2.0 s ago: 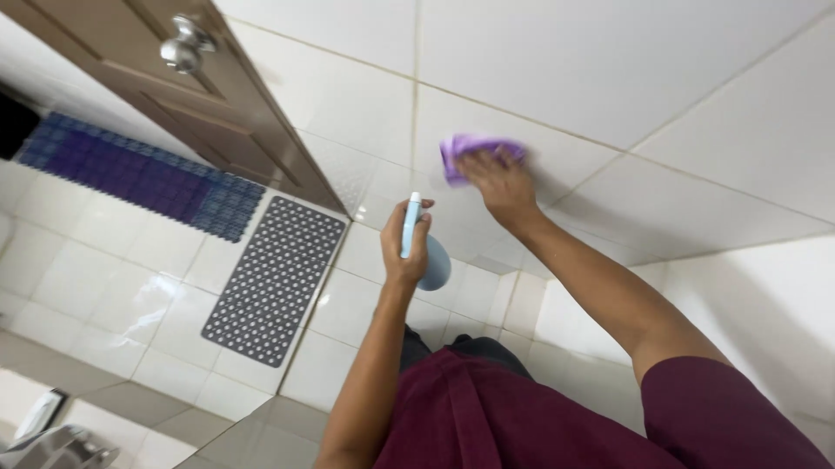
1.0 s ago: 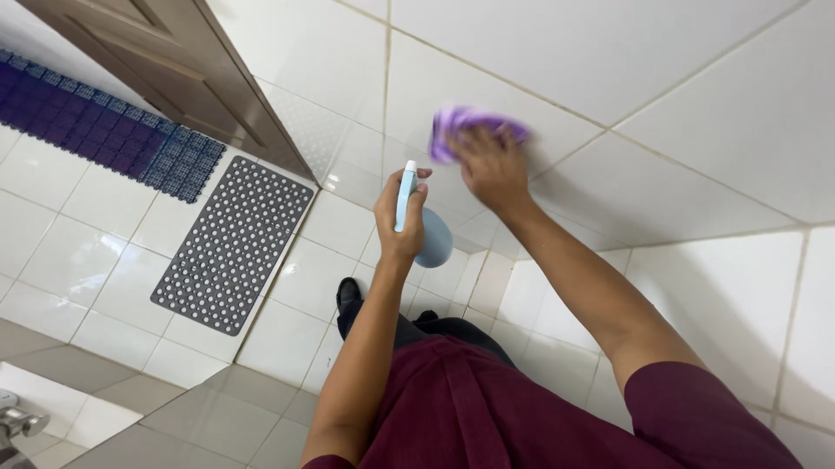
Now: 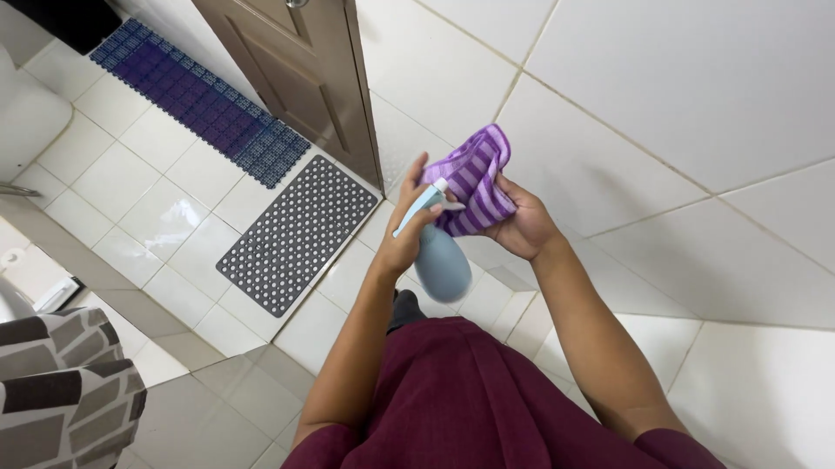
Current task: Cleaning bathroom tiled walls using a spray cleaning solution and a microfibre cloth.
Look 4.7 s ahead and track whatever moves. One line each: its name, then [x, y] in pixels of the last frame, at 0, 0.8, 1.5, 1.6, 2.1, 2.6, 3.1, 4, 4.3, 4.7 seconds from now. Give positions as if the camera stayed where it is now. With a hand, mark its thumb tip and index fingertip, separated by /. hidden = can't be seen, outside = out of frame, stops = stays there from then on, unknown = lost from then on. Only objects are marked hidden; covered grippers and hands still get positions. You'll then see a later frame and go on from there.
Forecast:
light blue spray bottle: [438, 250] [459, 219] [430, 173] [433, 176] [486, 192] [464, 193] [444, 180] [452, 169] [447, 180] [461, 192]
purple striped microfibre cloth: [472, 182] [416, 177] [379, 94] [397, 56] [415, 112] [375, 72] [348, 45] [332, 29] outside [366, 6]
left hand: [435, 212]/[450, 192] [448, 200]/[402, 146] [362, 90]/[388, 88] [386, 67]/[399, 56] [407, 100]/[411, 108] [371, 56]/[373, 62] [348, 32]/[351, 42] [352, 31]/[345, 32] outside [384, 21]/[372, 8]
right hand: [501, 170]/[463, 172] [445, 221]/[462, 158] [431, 147]/[435, 129] [435, 150]/[440, 129] [488, 168]/[491, 152] [466, 167]/[468, 149] [446, 155]/[449, 129] [456, 146]/[458, 125] [451, 152]/[451, 136] [467, 163]/[468, 146]

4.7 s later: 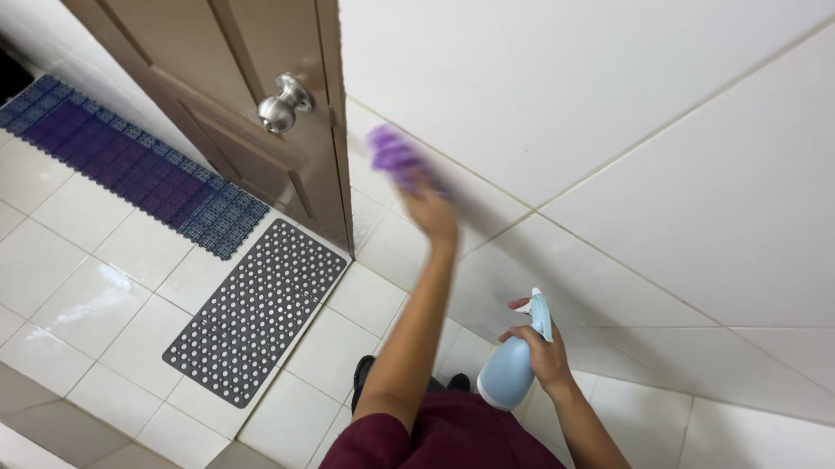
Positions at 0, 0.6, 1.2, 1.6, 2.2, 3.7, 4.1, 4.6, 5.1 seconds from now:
light blue spray bottle: [513, 361] [524, 360] [526, 376] [525, 359] [524, 379] [531, 373] [545, 397] [548, 374] [479, 382]
purple striped microfibre cloth: [401, 160] [358, 181] [337, 124] [411, 181] [436, 169] [472, 367] [493, 413] [460, 335] [441, 341]
left hand: [422, 179]/[405, 159] [342, 177]/[360, 170] [367, 139]/[365, 123] [416, 190]/[412, 174] [443, 183]/[406, 172] [449, 379]/[429, 322] [450, 353]/[474, 333] [448, 358]/[448, 330] [432, 348]/[462, 342]
right hand: [518, 329]/[513, 304] [530, 330]/[526, 303] [538, 351]/[534, 325] [530, 331]/[522, 306] [530, 353]/[526, 330] [503, 358]/[516, 326] [514, 384]/[513, 350] [512, 358]/[515, 330] [480, 344]/[476, 329]

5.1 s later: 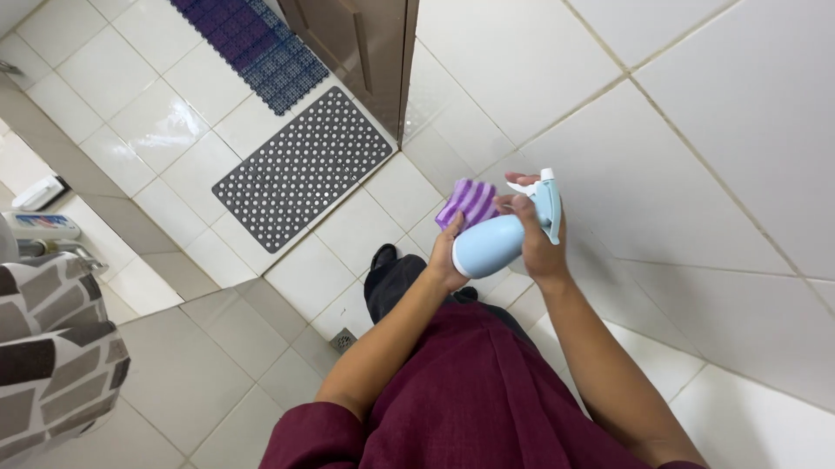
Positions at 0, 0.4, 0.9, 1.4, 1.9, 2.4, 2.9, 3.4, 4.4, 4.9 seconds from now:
light blue spray bottle: [505, 236] [480, 222] [476, 193] [487, 229] [487, 236] [484, 230] [480, 230] [483, 227] [480, 213] [475, 212]
purple striped microfibre cloth: [470, 206] [423, 221] [425, 153] [447, 122] [431, 82] [401, 83] [414, 79] [435, 101] [424, 69] [400, 32]
left hand: [459, 209]/[490, 213] [425, 225]/[432, 226] [433, 157]/[434, 155] [446, 116]/[452, 119] [427, 76]/[424, 78] [401, 78]/[419, 82] [416, 78]/[439, 86] [440, 96]/[449, 103] [445, 69]/[436, 72] [424, 24]/[407, 22]
right hand: [520, 196]/[519, 183] [479, 200]/[480, 177] [478, 173]/[481, 164] [484, 212]/[487, 202] [485, 216]/[485, 211] [481, 211]/[482, 200] [477, 213]/[478, 199] [480, 210]/[481, 196] [475, 199]/[479, 185] [474, 198]/[478, 182]

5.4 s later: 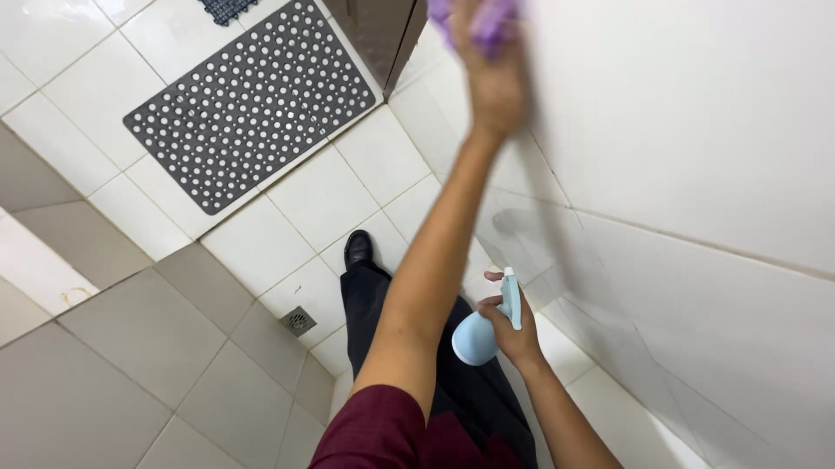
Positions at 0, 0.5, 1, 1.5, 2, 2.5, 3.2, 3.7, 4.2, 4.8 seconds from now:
light blue spray bottle: [484, 327] [484, 325] [492, 336] [554, 314] [553, 326] [555, 322] [536, 326] [544, 328] [542, 331] [522, 312]
purple striped microfibre cloth: [476, 20] [540, 109] [555, 143] [497, 210] [493, 223] [544, 230] [520, 184] [505, 147] [517, 130] [616, 227]
left hand: [521, 41]/[495, 2] [571, 140]/[536, 88] [557, 136]/[536, 112] [478, 194]/[503, 192] [486, 217]/[496, 205] [538, 233]/[537, 220] [499, 159]/[525, 153] [498, 128]/[515, 126] [522, 117]/[531, 114] [598, 199]/[601, 185]
right hand: [484, 306]/[488, 275] [487, 301]/[499, 279] [490, 304]/[504, 282] [572, 295]/[570, 284] [575, 307]/[577, 291] [572, 309]/[586, 290] [552, 311]/[557, 289] [557, 312]/[560, 288] [555, 314]/[560, 291] [547, 299]/[551, 290]

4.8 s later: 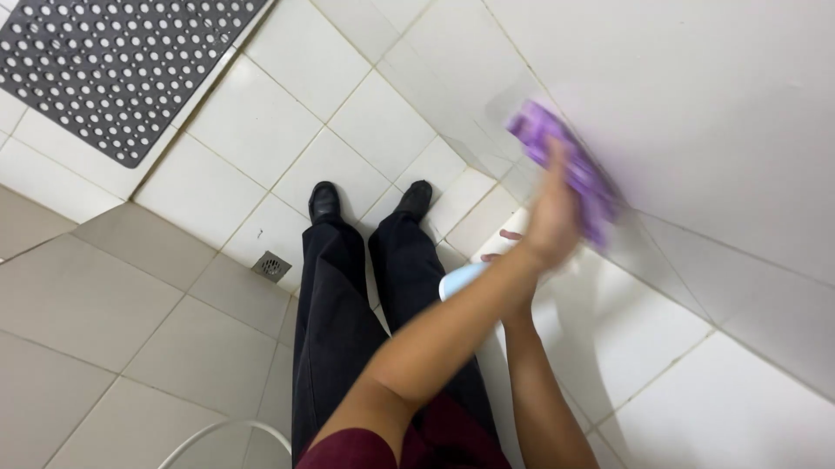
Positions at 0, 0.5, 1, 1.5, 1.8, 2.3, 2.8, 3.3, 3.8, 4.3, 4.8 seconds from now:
light blue spray bottle: [470, 279] [482, 291] [463, 287] [454, 279] [477, 268] [452, 285] [449, 283] [458, 285] [523, 297] [605, 333] [622, 336]
purple striped microfibre cloth: [566, 169] [599, 230] [532, 130] [520, 115] [389, 100] [394, 104] [304, 30] [373, 54] [432, 211] [492, 262] [548, 268]
left hand: [538, 136]/[549, 118] [547, 176]/[590, 167] [541, 130]/[509, 106] [538, 122]/[517, 96] [371, 84]/[398, 84] [371, 86]/[398, 87] [309, 27]/[328, 26] [351, 29]/[380, 37] [434, 201]/[434, 188] [504, 247]/[496, 240] [562, 243]/[554, 249]
right hand: [498, 262]/[502, 251] [491, 270]/[499, 248] [489, 277]/[497, 253] [480, 271]/[482, 251] [487, 252]/[491, 223] [463, 267]/[464, 238] [459, 262]/[462, 230] [472, 262]/[476, 230] [547, 270]/[550, 243] [636, 317]/[640, 308] [657, 323]/[661, 318]

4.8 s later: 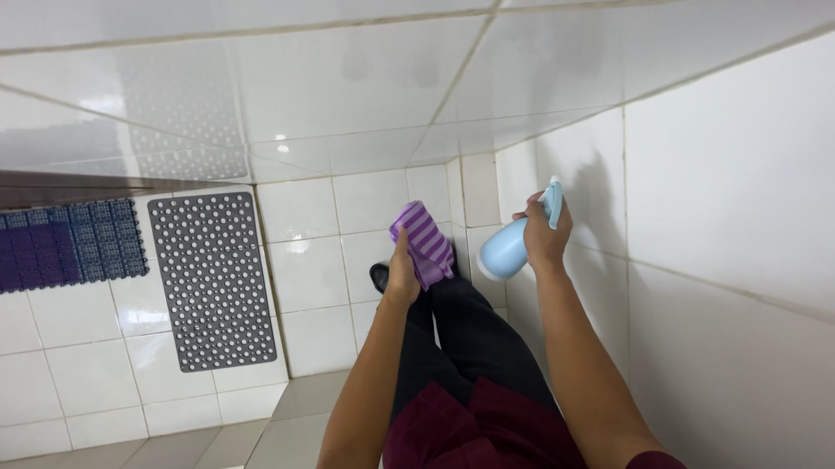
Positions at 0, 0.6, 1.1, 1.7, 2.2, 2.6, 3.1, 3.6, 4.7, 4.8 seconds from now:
light blue spray bottle: [515, 240] [518, 249] [513, 256] [510, 251] [516, 251] [532, 257] [526, 251] [483, 281] [540, 265] [530, 256]
purple striped microfibre cloth: [424, 244] [431, 115] [442, 109] [495, 96] [524, 83] [460, 72] [391, 137] [383, 244] [292, 16] [177, 71]
left hand: [402, 227]/[426, 225] [371, 104]/[397, 73] [387, 99]/[411, 61] [457, 85]/[475, 57] [482, 82]/[503, 47] [416, 68]/[431, 32] [363, 140]/[390, 119] [352, 241]/[378, 226] [311, 22]/[227, 4] [174, 84]/[164, 61]
right hand: [533, 205]/[533, 199] [539, 216]/[539, 207] [533, 224]/[532, 209] [520, 223]/[520, 204] [524, 225]/[525, 204] [540, 229]/[539, 210] [536, 228]/[537, 203] [484, 257]/[474, 228] [545, 236]/[537, 210] [536, 231]/[527, 205]

